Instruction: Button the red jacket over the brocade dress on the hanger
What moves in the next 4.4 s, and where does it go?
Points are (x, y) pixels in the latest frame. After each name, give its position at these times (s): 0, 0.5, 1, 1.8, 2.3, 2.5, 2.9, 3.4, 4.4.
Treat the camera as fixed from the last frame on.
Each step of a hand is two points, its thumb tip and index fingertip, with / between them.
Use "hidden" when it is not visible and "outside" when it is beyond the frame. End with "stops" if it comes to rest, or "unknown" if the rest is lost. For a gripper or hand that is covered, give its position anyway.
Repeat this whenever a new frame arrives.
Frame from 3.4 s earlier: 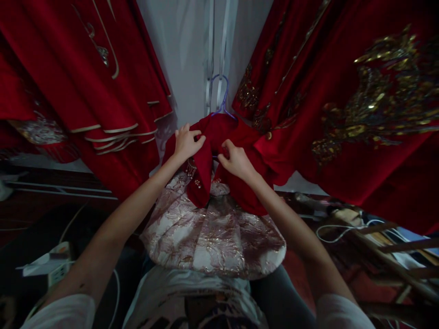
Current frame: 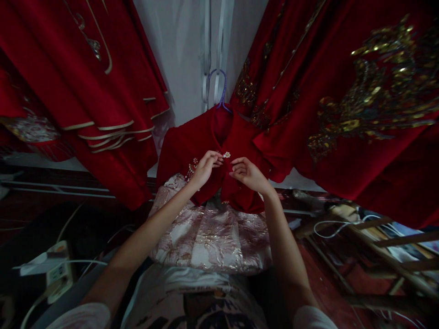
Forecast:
red jacket: (218, 150) (217, 158) (214, 158) (213, 158) (213, 158) (213, 156) (211, 154) (211, 153) (212, 160)
right hand: (230, 173)/(233, 164) (241, 169)/(237, 164) (214, 178)/(213, 175) (206, 186)/(215, 178) (210, 178)/(219, 172) (206, 169)/(207, 166) (202, 164)/(201, 162) (202, 162)/(199, 159) (222, 179)/(217, 179)

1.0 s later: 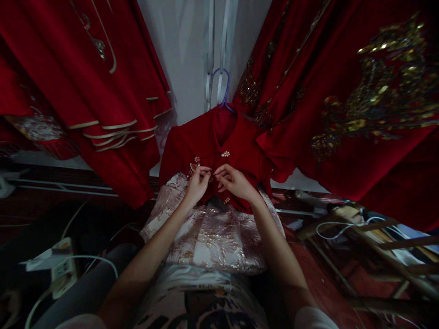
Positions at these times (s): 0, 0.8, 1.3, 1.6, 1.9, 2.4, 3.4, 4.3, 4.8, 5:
right hand: (216, 176)/(216, 174) (209, 185)/(218, 176) (212, 177)/(221, 171) (208, 168)/(209, 165) (204, 163)/(203, 161) (204, 161)/(202, 158) (225, 178)/(219, 178) (214, 191)/(219, 188) (207, 185)/(207, 184) (206, 185)/(207, 184)

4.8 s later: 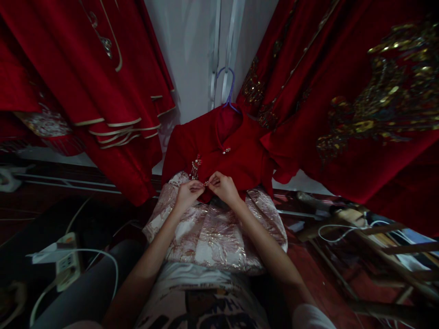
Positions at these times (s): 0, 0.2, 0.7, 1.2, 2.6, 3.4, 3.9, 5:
red jacket: (217, 159) (217, 159) (217, 159) (216, 159) (217, 158) (220, 158) (229, 163) (231, 162)
left hand: (204, 189)/(203, 187) (205, 189)/(204, 186) (204, 188)/(204, 185) (201, 189)/(200, 185) (199, 167)/(200, 167) (202, 164)/(203, 165) (225, 157)/(229, 150) (228, 151)/(228, 148)
right hand: (209, 184)/(210, 183) (209, 184)/(209, 183) (209, 185)/(208, 184) (217, 177)/(217, 176) (223, 194)/(222, 190) (223, 195)/(221, 192) (235, 205)/(230, 202) (241, 150)/(239, 141)

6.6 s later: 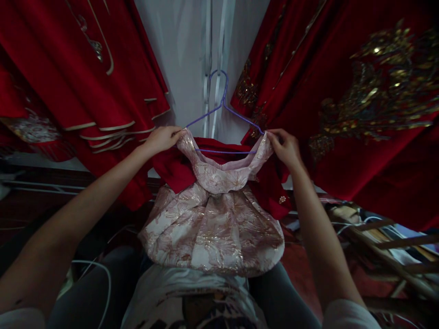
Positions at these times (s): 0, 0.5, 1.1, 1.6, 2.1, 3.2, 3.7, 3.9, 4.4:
red jacket: (177, 170) (177, 170) (177, 170) (177, 170) (177, 170) (177, 170) (177, 170) (177, 170) (188, 161)
left hand: (186, 133)/(184, 135) (169, 148)/(168, 152) (217, 165)/(216, 168) (213, 170)/(214, 170) (221, 169)/(222, 172) (168, 133)/(170, 137) (172, 130)/(175, 131) (177, 166)/(171, 151) unknown
right hand: (270, 135)/(266, 132) (277, 154)/(273, 154) (271, 157)/(268, 157) (288, 153)/(286, 152) (260, 129)/(257, 129) stops

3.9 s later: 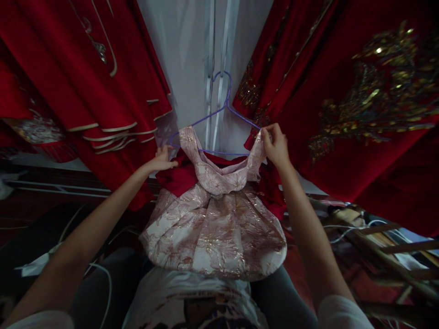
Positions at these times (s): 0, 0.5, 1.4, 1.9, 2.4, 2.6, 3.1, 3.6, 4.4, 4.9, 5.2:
red jacket: (178, 177) (189, 167) (217, 140) (222, 140) (224, 137) (224, 136) (222, 136) (223, 137) (224, 138) (216, 142) (220, 153)
pink brocade dress: (215, 219) (217, 220) (218, 218) (215, 233) stops
right hand: (264, 130)/(261, 130) (264, 130)/(261, 131) (252, 123)/(255, 139) (246, 128)/(248, 127) (279, 130)/(283, 122) (290, 129)/(286, 122) (273, 148)/(270, 140) (264, 152)/(267, 135) (269, 141)/(270, 143) (217, 150)/(221, 152) (225, 152)/(228, 153)

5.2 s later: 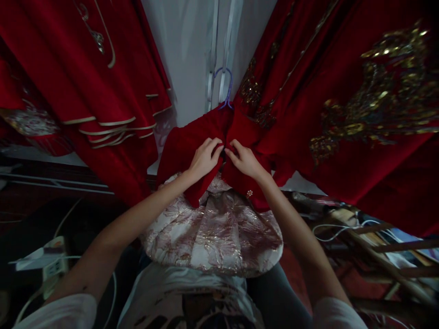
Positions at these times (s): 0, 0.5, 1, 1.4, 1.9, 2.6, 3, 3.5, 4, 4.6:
red jacket: (221, 151) (219, 154) (220, 156) (219, 157) (221, 157) (219, 155) (220, 157) (218, 160) (216, 160) (216, 154)
left hand: (221, 148)/(223, 145) (220, 157)/(217, 147) (218, 157)/(217, 151) (222, 156)/(222, 155) (222, 157)/(223, 158) (223, 158)/(225, 154) (217, 162)/(221, 163) (212, 170)/(214, 174) (203, 170)/(197, 166) (199, 168)/(198, 163)
right hand: (226, 150)/(229, 152) (224, 159)/(228, 150) (227, 153)/(227, 149) (228, 151)/(226, 146) (226, 155)/(226, 146) (227, 160)/(229, 142) (236, 168)/(235, 160) (223, 176)/(225, 171) (213, 186)/(217, 177) (203, 167)/(203, 165)

